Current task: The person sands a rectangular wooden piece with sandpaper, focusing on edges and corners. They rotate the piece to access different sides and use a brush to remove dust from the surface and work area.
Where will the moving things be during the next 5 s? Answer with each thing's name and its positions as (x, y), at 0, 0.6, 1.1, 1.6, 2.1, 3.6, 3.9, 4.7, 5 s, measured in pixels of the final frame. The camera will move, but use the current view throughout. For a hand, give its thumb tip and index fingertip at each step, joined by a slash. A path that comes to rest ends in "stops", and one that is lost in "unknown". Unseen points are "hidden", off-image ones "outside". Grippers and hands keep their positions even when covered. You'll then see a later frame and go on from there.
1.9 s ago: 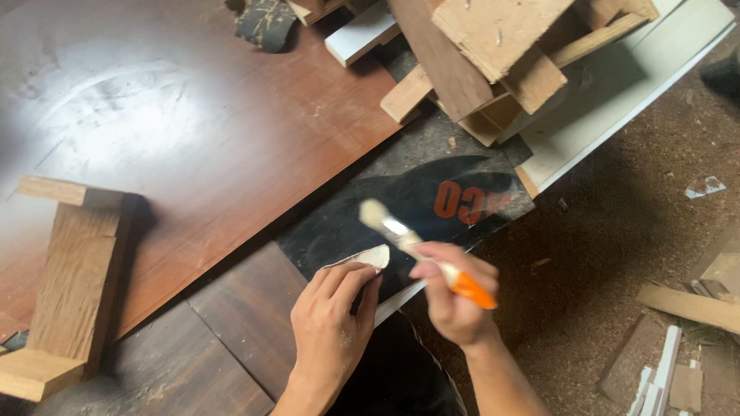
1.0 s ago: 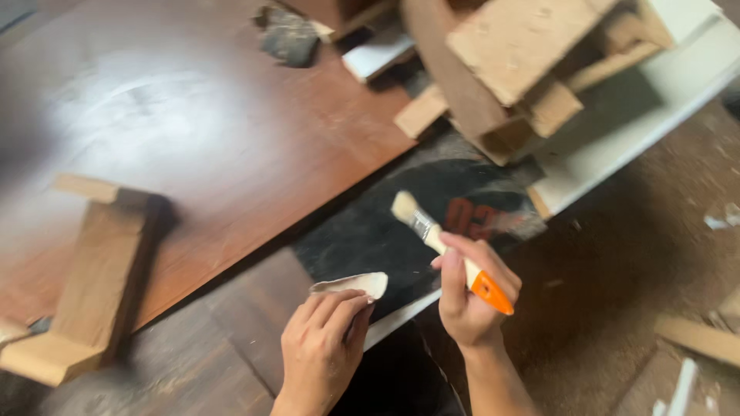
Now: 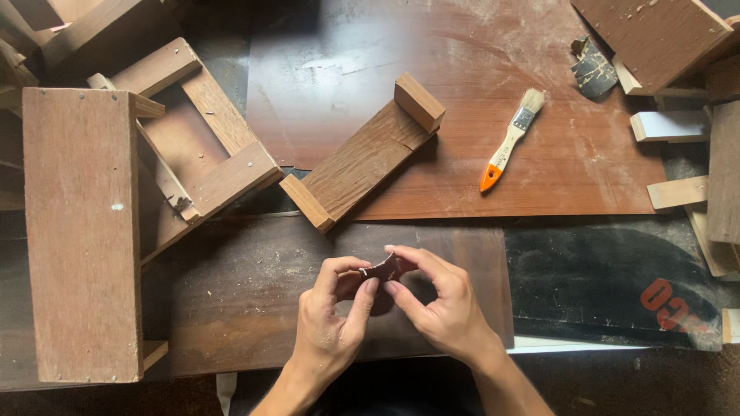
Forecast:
maroon sandpaper with pale backing: (380, 270) (411, 274) (441, 176) (422, 186) (416, 180) (407, 214) (410, 217) (476, 202) (445, 216)
rectangular wooden piece with two end blocks: (363, 158) (363, 158) (394, 175) (426, 157) (412, 177) (411, 186) (411, 181) stops
left hand: (373, 282)/(365, 262) (330, 238)/(282, 176) (336, 207)/(324, 182) (378, 182)/(362, 158) (363, 218)/(357, 192) (372, 229)/(349, 223) stops
right hand: (390, 287)/(390, 249) (408, 261)/(405, 256) (466, 162)/(468, 148) (415, 201)/(444, 162) (405, 203)/(424, 167) (407, 208)/(424, 228) (420, 197)/(436, 220) (458, 188)/(465, 215) (449, 200)/(442, 211)

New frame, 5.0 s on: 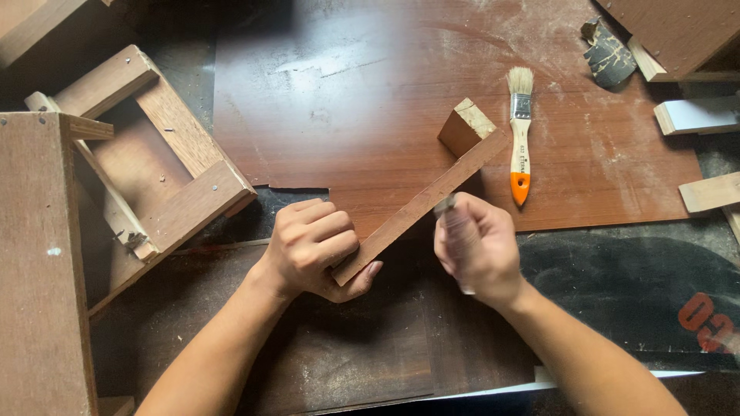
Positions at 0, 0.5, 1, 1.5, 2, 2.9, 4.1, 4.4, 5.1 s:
maroon sandpaper with pale backing: (456, 240) (423, 206) (447, 188) (392, 239) (460, 171) (458, 169) (390, 244) (365, 266) (453, 173)
rectangular wooden piece with two end blocks: (421, 203) (415, 207) (411, 195) (414, 198) (423, 189) (424, 185) (415, 206) (411, 203) (416, 190)
left hand: (371, 255)/(344, 251) (371, 257)/(342, 251) (374, 254)/(339, 251) (358, 261)/(328, 251) (386, 276)/(359, 240) (365, 221)/(355, 230) (307, 193)/(331, 242) (298, 191)/(325, 239) (296, 208)/(343, 245)
right hand: (460, 223)/(451, 234) (425, 220)/(445, 200) (447, 196)/(447, 152) (413, 231)/(392, 197) (479, 186)/(461, 138) (471, 185)/(458, 137) (414, 237)/(375, 222) (398, 244)/(345, 227) (475, 188)/(453, 137)

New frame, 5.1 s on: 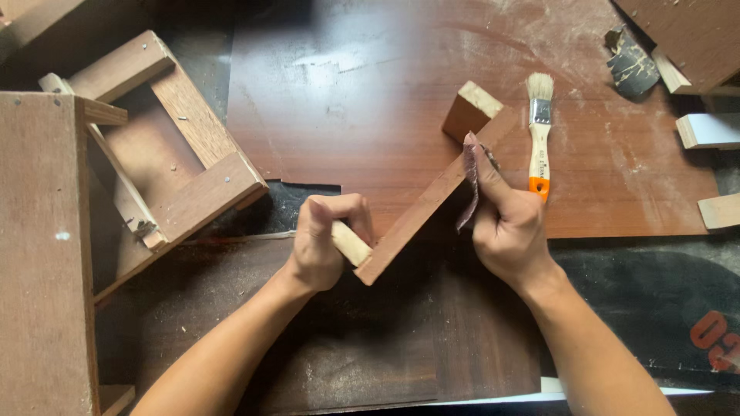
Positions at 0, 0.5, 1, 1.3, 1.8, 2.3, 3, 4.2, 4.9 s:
maroon sandpaper with pale backing: (471, 180) (474, 194) (456, 217) (404, 246) (417, 230) (372, 264) (435, 201) (402, 248) (419, 231)
rectangular wooden piece with two end blocks: (434, 195) (435, 205) (437, 207) (437, 213) (437, 203) (442, 196) (428, 183) (429, 211) (422, 207)
left hand: (314, 208)/(357, 248) (340, 205)/(355, 247) (326, 188)/(350, 241) (314, 182)/(346, 239) (303, 177)/(343, 233) (304, 184)/(349, 234) (295, 185)/(346, 230) (284, 180)/(331, 235) (322, 200)/(331, 232)
right hand: (491, 196)/(472, 144) (450, 221)/(414, 198) (466, 226)/(441, 178) (430, 245)/(396, 215) (432, 233)/(401, 199) (387, 273)/(347, 259) (444, 206)/(417, 175) (421, 239)/(395, 212) (434, 241)/(408, 195)

